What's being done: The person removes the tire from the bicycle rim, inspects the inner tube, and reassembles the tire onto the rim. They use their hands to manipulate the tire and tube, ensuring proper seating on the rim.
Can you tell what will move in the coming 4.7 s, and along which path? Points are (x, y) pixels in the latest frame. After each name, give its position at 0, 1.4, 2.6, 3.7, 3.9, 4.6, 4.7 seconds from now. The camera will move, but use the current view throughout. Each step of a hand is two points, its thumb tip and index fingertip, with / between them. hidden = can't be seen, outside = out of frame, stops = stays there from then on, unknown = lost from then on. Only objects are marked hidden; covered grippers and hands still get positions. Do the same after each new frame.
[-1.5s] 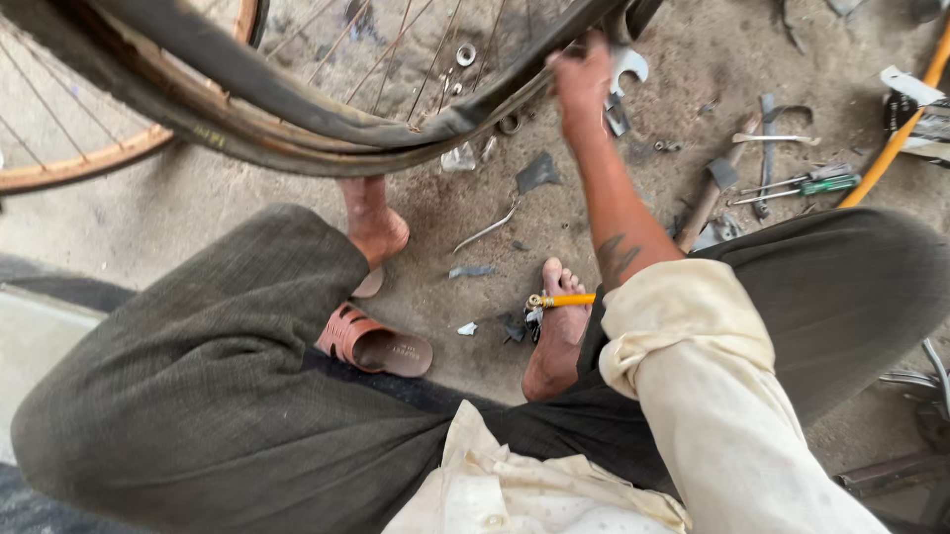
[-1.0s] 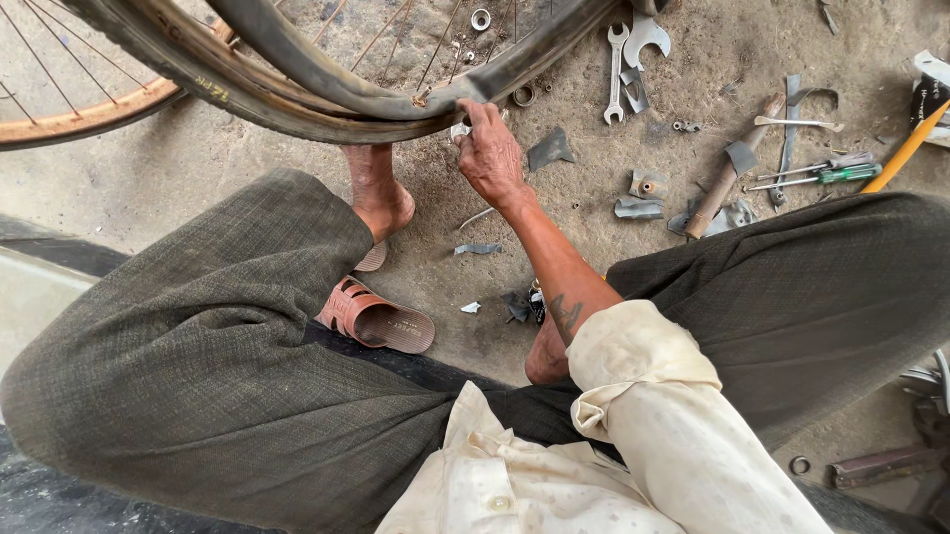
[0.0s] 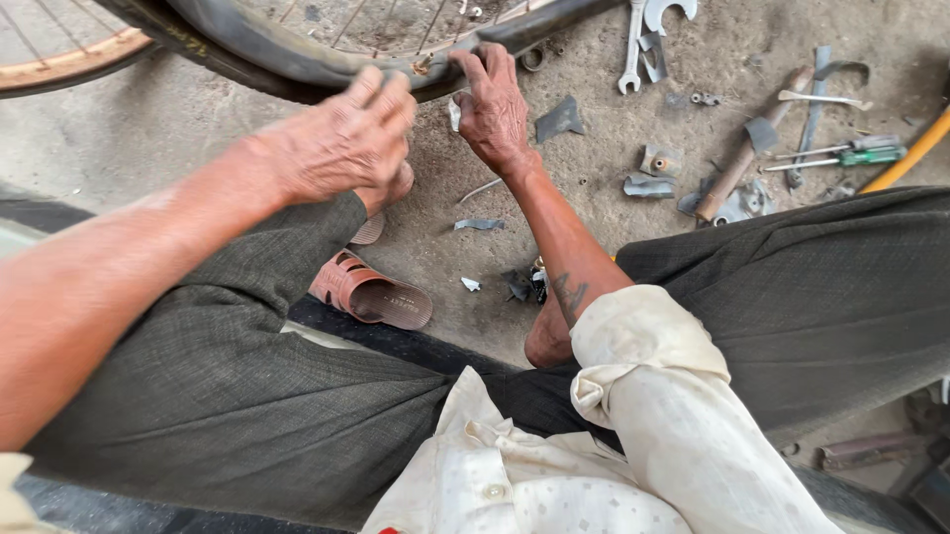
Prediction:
black rubber inner tube: (423, 74) (356, 68) (412, 88) (397, 88) (403, 91) (445, 66) (453, 64)
worn black bicycle tire: (237, 65) (224, 71) (200, 81) (208, 69) (208, 73) (245, 72) (246, 73)
rusty spoked bicycle wheel rim: (378, 37) (364, 52) (388, 54) (364, 55) (372, 57) (394, 45) (395, 44)
left hand: (360, 150)/(372, 118) (373, 147)/(379, 62) (360, 108)/(361, 73) (345, 107)/(360, 68) (350, 111)/(339, 97) (382, 113)/(388, 76) (381, 122)/(394, 78)
right hand: (462, 93)/(453, 50) (428, 72)/(417, 55) (436, 78)/(424, 74) (432, 76)/(402, 71) (448, 91)/(414, 76) (544, 42)/(527, 6) (549, 32)/outside

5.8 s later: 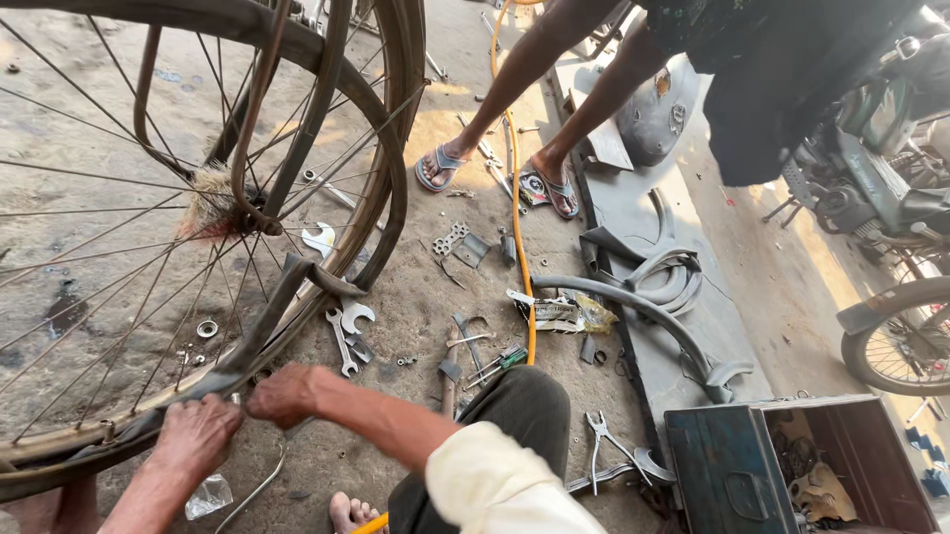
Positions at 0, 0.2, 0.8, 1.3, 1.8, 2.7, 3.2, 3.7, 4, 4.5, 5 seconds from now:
black rubber inner tube: (260, 338) (273, 316) (292, 274) (235, 362) (241, 352) (235, 364) (203, 387) (252, 344) stops
worn black bicycle tire: (59, 475) (50, 468) outside outside outside outside outside outside outside outside outside
rusty spoked bicycle wheel rim: (208, 215) (213, 206) (211, 203) (208, 210) (194, 245) (164, 312) (144, 324) (131, 350) (122, 353) (120, 367) (119, 370)
left hand: (221, 427)/(222, 419) (242, 392)/(247, 385) (175, 377)/(184, 346) (150, 397)/(158, 356) (55, 406)/(60, 375) (54, 447)/(65, 426) (74, 481)/(79, 461) (40, 506)/(78, 451) (50, 483)/(43, 462) (61, 488)/(50, 481) (60, 484)/(48, 480)
right hand: (268, 415)/(273, 419) (293, 398)/(313, 390) (277, 347)/(264, 342) (291, 343)/(275, 338) (313, 352)/(293, 339) (292, 371)/(272, 384) (264, 384)/(243, 396) (220, 402)/(153, 415) (239, 400)/(183, 398) (214, 400)/(187, 395) (221, 424)/(188, 418)

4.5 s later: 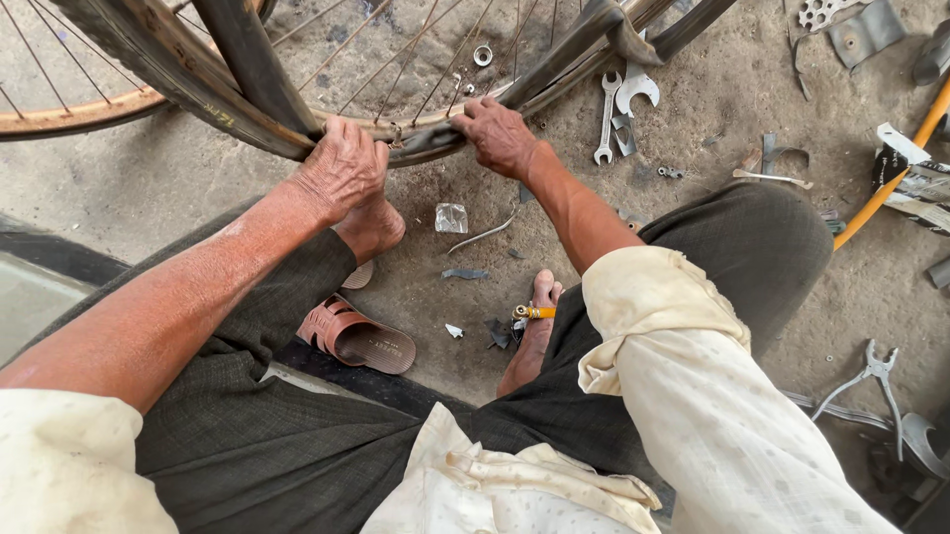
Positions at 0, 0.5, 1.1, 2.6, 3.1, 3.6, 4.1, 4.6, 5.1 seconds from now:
black rubber inner tube: (527, 86) (524, 89) (508, 101) (517, 96) (512, 101) (516, 98) (513, 95) (510, 92) (519, 96)
worn black bicycle tire: (208, 104) (212, 106) (216, 110) (222, 118) (230, 132) (233, 139) (248, 135) (252, 133) (233, 130)
rusty spoked bicycle wheel rim: (408, 74) (408, 77) (399, 94) (387, 86) (382, 100) (385, 97) (386, 99) (384, 105) (407, 98)
left hand: (363, 166)/(357, 157) (363, 162)/(357, 155) (356, 173)/(363, 145) (383, 178)/(383, 160) (382, 173)/(380, 164) (402, 188)/(404, 159) (344, 140)/(317, 112) (343, 141)/(316, 100) (345, 151)/(305, 106)
right hand: (472, 136)/(453, 122) (472, 161)/(450, 144) (449, 168)/(409, 137) (388, 140)/(393, 134) (415, 147)/(399, 126) (417, 151)/(402, 131) (419, 162)/(407, 127) (417, 150)/(416, 123) (407, 180)/(419, 152)

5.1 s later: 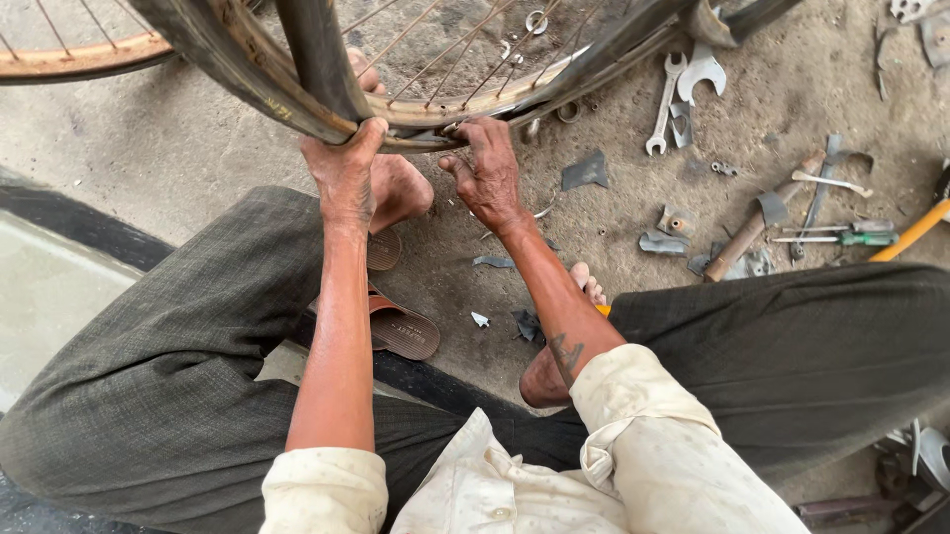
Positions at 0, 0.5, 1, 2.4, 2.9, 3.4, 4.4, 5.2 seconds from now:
black rubber inner tube: (579, 74) (551, 118) (609, 193) (545, 183) (531, 180) (527, 177) (528, 171) (553, 153)
worn black bicycle tire: (260, 92) (252, 49) (449, 156) (211, 129) (206, 116) (239, 74) (148, 103) (143, 169)
rusty spoked bicycle wheel rim: (453, 67) (455, 79) (560, 151) (464, 132) (447, 135) (440, 130) (425, 113) (386, 113)
left hand: (383, 124)/(342, 69) (345, 79)/(288, 33) (387, 142)/(472, 136) (314, 110)/(317, 133) (299, 89)/(327, 99) (259, 195)/(256, 142) (331, 235)/(356, 194) (343, 260)/(362, 214)
right hand: (442, 158)/(458, 127) (399, 200)/(410, 170) (448, 292)/(485, 254) (372, 267)/(404, 228) (361, 248)/(392, 217) (386, 249)/(396, 216) (387, 201)/(382, 189) (375, 238)/(345, 155)

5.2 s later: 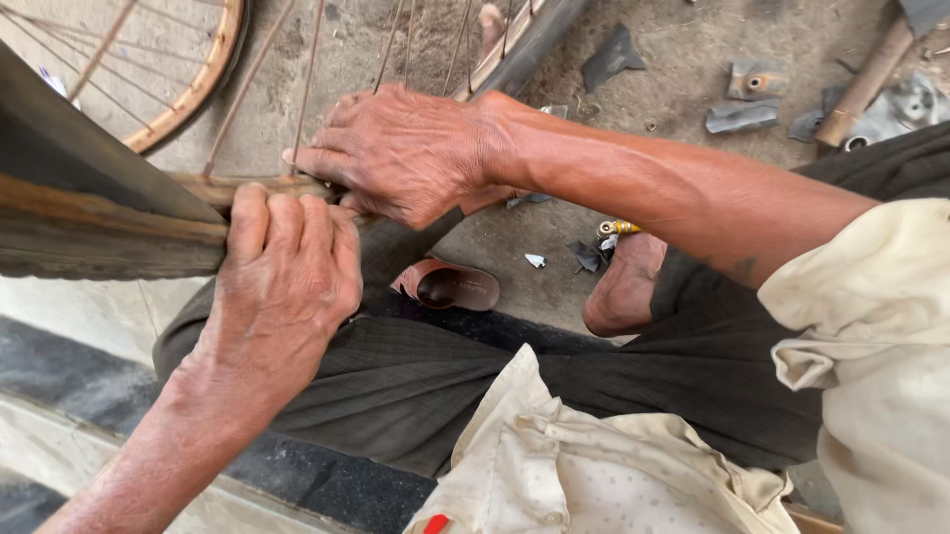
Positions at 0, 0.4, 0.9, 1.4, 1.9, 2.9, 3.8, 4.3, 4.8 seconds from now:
black rubber inner tube: (520, 67) (506, 74) (482, 83) (472, 112) (476, 114) (474, 110) (497, 83) (514, 52) (515, 38)
worn black bicycle tire: (119, 240) (115, 271) (109, 254) (95, 279) (91, 307) (94, 296) (104, 180) (211, 3) outside
rusty spoked bicycle wheel rim: (312, 104) (284, 142) (273, 145) (308, 145) (308, 144) (301, 148) (366, 80) outside outside
left hand: (316, 259)/(318, 213) (331, 271)/(331, 228) (321, 263)/(314, 227) (321, 263)/(319, 231) (322, 248)/(313, 247) (315, 252)/(312, 233) (352, 245)/(334, 209) (353, 212)/(336, 178) (363, 211)/(349, 179)
right hand: (356, 225)/(300, 157) (369, 235)/(331, 177) (357, 210)/(336, 163) (361, 277)/(353, 218) (363, 250)/(341, 220) (355, 262)/(335, 219) (384, 240)/(366, 203) (395, 206)/(370, 179) (388, 207)/(378, 180)

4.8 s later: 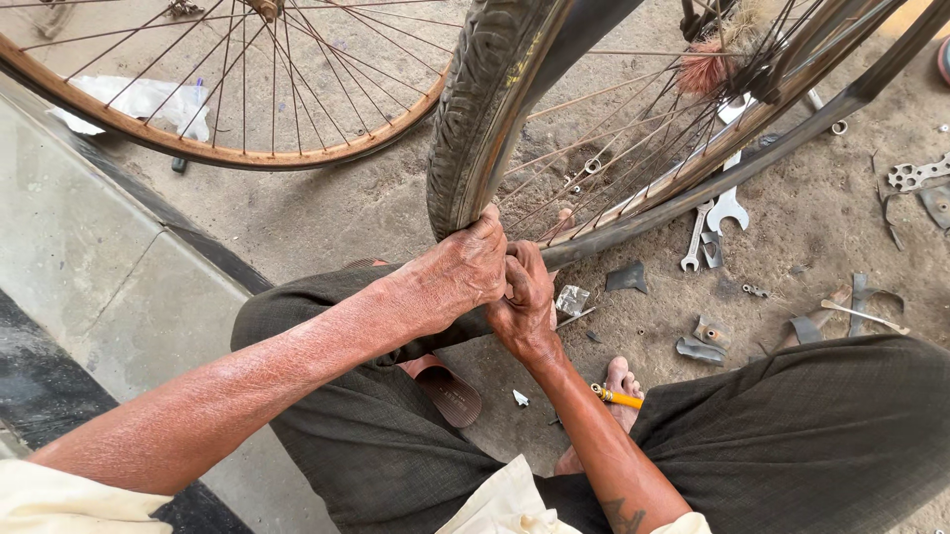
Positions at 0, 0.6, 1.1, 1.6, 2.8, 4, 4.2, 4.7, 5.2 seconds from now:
black rubber inner tube: (623, 225) (623, 235) (594, 249) (584, 258) (560, 247) (586, 241) (584, 244) (620, 234) (669, 221)
worn black bicycle tire: (478, 119) (413, 136) (361, 129) (351, 147) (317, 195) (339, 164) (316, 189) (396, 156) (449, 144)
rusty spoked bicycle wheel rim: (623, 126) (576, 171) (525, 205) (497, 208) (456, 202) (494, 187) (481, 189) (550, 178) (607, 136)
left hand: (461, 278)/(467, 252) (450, 276)/(458, 249) (442, 265)/(455, 246) (437, 265)/(446, 251) (428, 260)/(427, 255) (469, 297)/(499, 280) (513, 293)/(544, 259) (427, 194)/(448, 191) (407, 173)/(468, 186)
right hand: (478, 285)/(486, 263) (483, 294)/(488, 265) (480, 288)/(492, 272) (451, 294)/(470, 257) (449, 283)/(456, 257) (432, 275)/(486, 203) (433, 272)/(482, 202) (483, 275)/(490, 192) (524, 226)/(512, 201)

